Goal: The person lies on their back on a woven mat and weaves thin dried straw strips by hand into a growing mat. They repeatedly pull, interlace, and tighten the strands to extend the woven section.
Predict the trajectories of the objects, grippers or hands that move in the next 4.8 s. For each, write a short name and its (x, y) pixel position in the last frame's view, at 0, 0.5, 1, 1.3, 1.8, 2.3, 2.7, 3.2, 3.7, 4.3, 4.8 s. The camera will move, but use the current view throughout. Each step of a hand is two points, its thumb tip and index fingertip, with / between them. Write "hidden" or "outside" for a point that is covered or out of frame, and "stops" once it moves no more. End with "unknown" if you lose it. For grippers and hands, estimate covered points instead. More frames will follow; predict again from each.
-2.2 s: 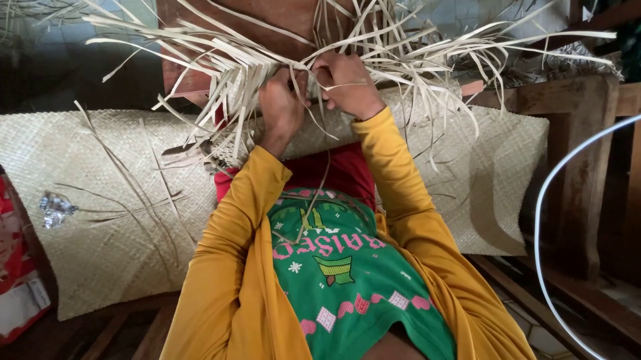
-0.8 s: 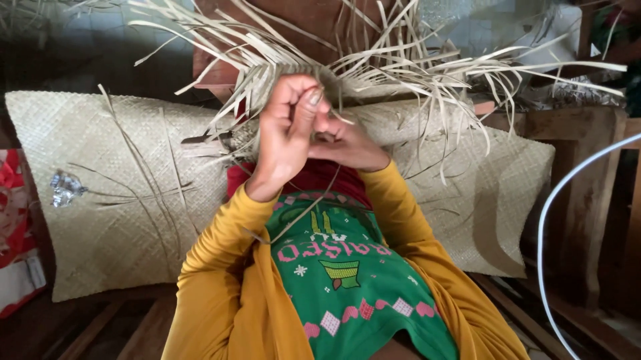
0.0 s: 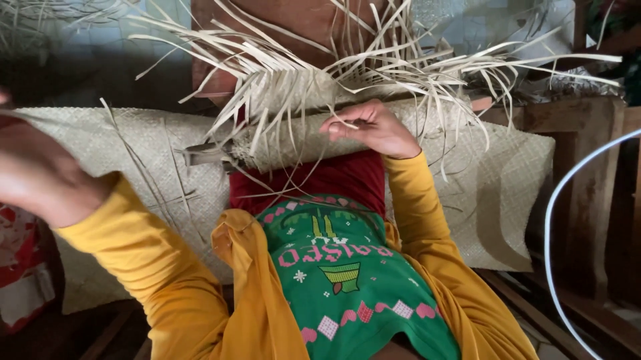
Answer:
partly woven straw mat with loose strands: (325, 110) (325, 110) (325, 110) (325, 110) (332, 99) stops
single dried straw strip: (334, 116) (303, 134) (312, 141) (324, 139) (314, 125) hidden hidden hidden hidden hidden hidden
right hand: (329, 137)/(320, 132) (291, 174)/(293, 185) (335, 127)/(334, 121) (344, 138)/(341, 126) (334, 67)/(328, 57) (326, 70)/(321, 57) (324, 67)/(320, 59) (322, 63)/(319, 57) (324, 59)/(320, 61) stops

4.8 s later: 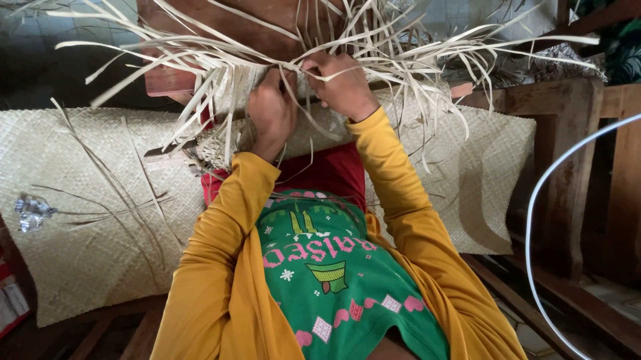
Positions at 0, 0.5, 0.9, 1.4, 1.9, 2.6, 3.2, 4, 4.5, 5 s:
partly woven straw mat with loose strands: (312, 108) (312, 109) (313, 108) (314, 109) (314, 110) (317, 108) (326, 113) (338, 105) stops
left hand: (290, 73)/(288, 81) (289, 75)/(290, 77) (288, 76)/(287, 79) (288, 72)/(289, 74) (286, 75)/(284, 77) (279, 96)/(278, 74) (252, 83)/(265, 80) (323, 68)/(315, 70) (309, 65)/(326, 55) (310, 63)/(324, 63)
right hand: (304, 70)/(305, 71) (303, 71)/(303, 72) (308, 72)/(303, 70) (308, 65)/(301, 78) (317, 78)/(297, 70) (352, 43)/(341, 45) (451, 23)/(437, 19) (510, 71)/(537, 63) (339, 79)/(338, 73) (327, 77)/(331, 69)

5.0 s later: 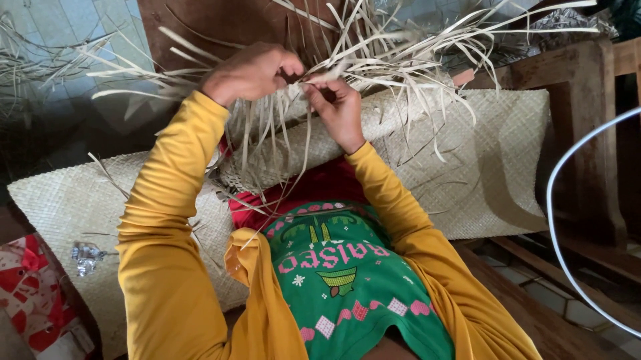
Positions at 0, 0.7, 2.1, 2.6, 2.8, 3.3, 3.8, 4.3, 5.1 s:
left hand: (285, 82)/(299, 78) (296, 78)/(283, 77) (308, 84)/(289, 71) (297, 25)/(297, 36) (297, 69)/(299, 70) (263, 73)/(267, 60) (254, 21)/outside (261, 58)/(267, 65) (290, 71)/(287, 86)
right hand: (302, 92)/(304, 84) (296, 113)/(292, 96) (312, 117)/(301, 106) (305, 83)/(299, 78) (317, 96)/(310, 94) (274, 74)/(270, 59) (296, 104)/(287, 94) (306, 83)/(302, 72) (306, 92)/(309, 89)

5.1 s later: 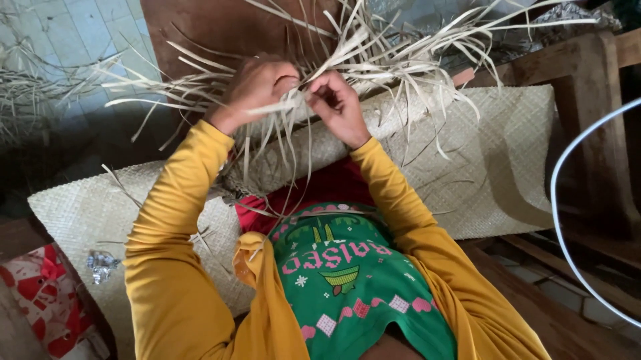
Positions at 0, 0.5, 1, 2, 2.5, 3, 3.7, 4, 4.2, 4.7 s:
left hand: (291, 75)/(288, 90) (260, 99)/(272, 107) (282, 74)/(279, 93) (281, 80)/(272, 93) (282, 81)/(278, 98) (296, 85)/(286, 93) (294, 86)/(275, 93) (294, 86)/(281, 98) (293, 83)/(283, 96) (298, 89)/(281, 92)
right hand: (307, 95)/(310, 92) (295, 86)/(295, 76) (313, 79)/(308, 75) (299, 83)/(298, 77) (291, 105)/(291, 103) (311, 95)/(307, 86) (304, 100)/(300, 104) (318, 81)/(310, 85) (311, 81)/(308, 75) (294, 107)/(290, 100)

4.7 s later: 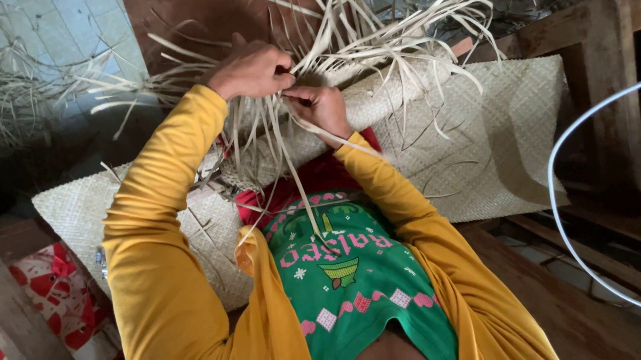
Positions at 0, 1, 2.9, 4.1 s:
left hand: (291, 79)/(273, 84) (293, 84)/(271, 84) (329, 40)/(334, 40) (176, 75)/(174, 88)
right hand: (289, 98)/(284, 91) (339, 34)/(311, 53) (271, 143)/(258, 118) (269, 142)/(255, 121)

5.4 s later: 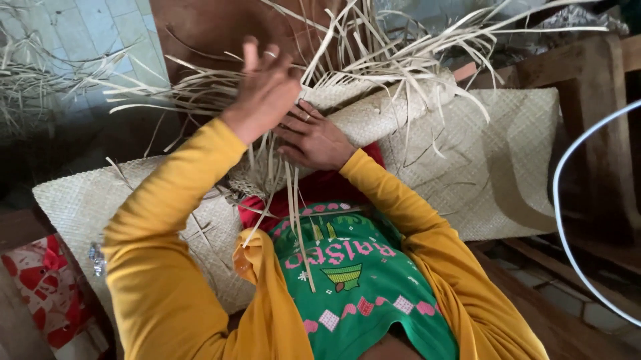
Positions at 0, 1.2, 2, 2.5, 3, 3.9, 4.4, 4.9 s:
left hand: (280, 101)/(283, 91) (293, 81)/(281, 95) (296, 86)/(287, 96) (301, 83)/(290, 92) (293, 77)/(287, 94) (299, 87)/(284, 94) (294, 82)/(285, 94) (304, 85)/(285, 94)
right hand: (278, 150)/(272, 130) (303, 82)/(306, 79) (305, 105)/(298, 103) (295, 103)/(295, 105) (305, 106)/(302, 101) (311, 79)/(307, 79) (306, 97)/(303, 96) (306, 101)/(307, 112)

